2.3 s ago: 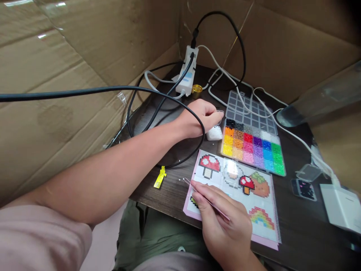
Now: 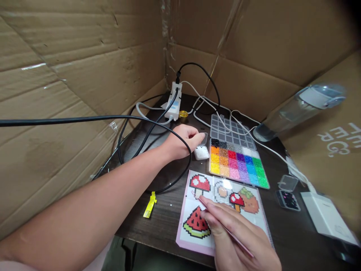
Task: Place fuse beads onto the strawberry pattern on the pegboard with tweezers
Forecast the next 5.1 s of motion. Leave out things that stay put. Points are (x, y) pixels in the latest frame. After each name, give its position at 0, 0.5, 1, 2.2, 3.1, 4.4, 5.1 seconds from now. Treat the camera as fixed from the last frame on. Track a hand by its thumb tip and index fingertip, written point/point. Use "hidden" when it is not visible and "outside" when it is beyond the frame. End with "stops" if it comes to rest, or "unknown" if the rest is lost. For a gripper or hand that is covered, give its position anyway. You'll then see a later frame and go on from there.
pink metal tweezers: (223, 224) (244, 170) (225, 152) (225, 187) (196, 228) stops
white fuse bead: (195, 196) (216, 158) (205, 149) hidden hidden hidden hidden
right hand: (210, 214)/(201, 206) (233, 167)/(230, 162) (215, 148)/(213, 148) (212, 183)/(205, 176) (188, 224)/(179, 212) (185, 225)/(175, 211) (185, 225)/(177, 212)

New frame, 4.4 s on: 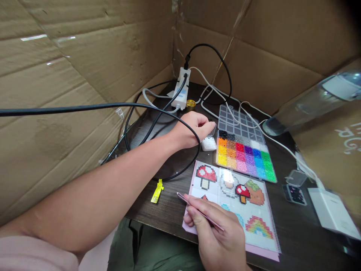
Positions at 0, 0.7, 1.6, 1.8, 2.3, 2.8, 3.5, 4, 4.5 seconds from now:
pink metal tweezers: (200, 212) (201, 214) (240, 194) (264, 179) (241, 143) (232, 142) (228, 200) (203, 184) (197, 178)
white fuse bead: (177, 193) (177, 194) (207, 170) (222, 155) (214, 140) hidden hidden hidden hidden
left hand: (214, 124)/(207, 136) (214, 124)/(206, 136) (215, 124)/(207, 136) (215, 124)/(207, 136) (215, 124)/(205, 136) (214, 124)/(205, 136) (215, 124)/(205, 136) (215, 124)/(208, 136) (221, 117)/(213, 130)
right hand: (192, 211)/(182, 198) (192, 211)/(185, 199) (221, 188)/(219, 173) (244, 170)/(243, 159) (228, 137)/(228, 137) (223, 135)/(221, 136) (216, 196)/(206, 190) (194, 181)/(186, 175) (186, 177)/(181, 174)

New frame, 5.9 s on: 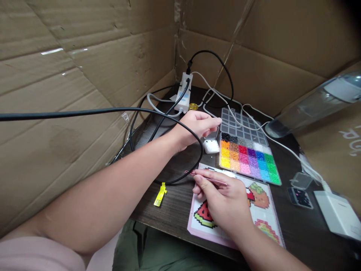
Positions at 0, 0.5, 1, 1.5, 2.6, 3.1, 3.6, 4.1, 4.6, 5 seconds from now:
pink metal tweezers: (209, 178) (232, 171) (238, 146) (237, 147) (234, 157) stops
right hand: (194, 176)/(190, 173) (218, 165)/(214, 160) (227, 139)/(227, 139) (227, 141)/(227, 141) (222, 154)/(218, 154) stops

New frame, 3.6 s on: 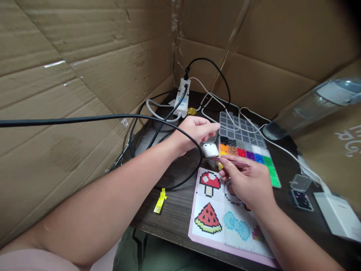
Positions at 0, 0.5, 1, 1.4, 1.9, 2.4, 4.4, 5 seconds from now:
pink metal tweezers: (232, 161) (232, 161) (232, 161) (232, 161) (235, 161) (236, 155) (218, 264) (213, 262)
right hand: (220, 158)/(218, 158) (219, 159)/(217, 158) (219, 158)/(217, 157) (219, 158)/(217, 158) (222, 156)/(220, 156) (223, 149)/(223, 148) (209, 264)/(204, 249) (206, 265)/(197, 247)

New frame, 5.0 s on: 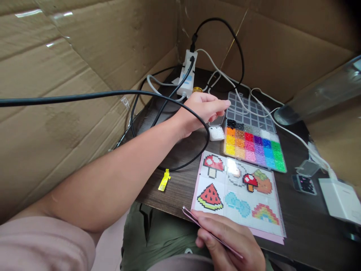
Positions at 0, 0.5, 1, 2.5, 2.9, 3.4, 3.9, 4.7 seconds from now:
pink metal tweezers: (213, 233) (213, 232) (215, 231) (243, 132) (255, 139) (232, 183) (227, 183) (226, 182)
right hand: (205, 235)/(199, 220) (206, 235)/(198, 220) (206, 232)/(200, 221) (233, 126)/(230, 128) (244, 134)/(239, 131) (221, 181)/(215, 172) (217, 180)/(210, 176) (215, 179)/(208, 175)

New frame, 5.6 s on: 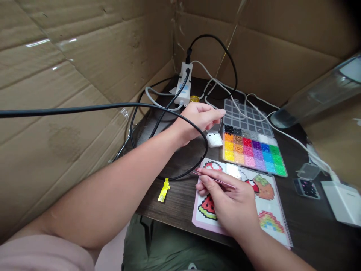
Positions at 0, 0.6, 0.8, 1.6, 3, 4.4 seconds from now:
pink metal tweezers: (214, 179) (212, 178) (211, 178) (213, 179) (211, 177) (268, 167)
right hand: (202, 175)/(197, 170) (198, 175)/(194, 170) (198, 175)/(194, 170) (199, 175)/(195, 171) (199, 174)/(194, 171) (253, 159)/(246, 153)

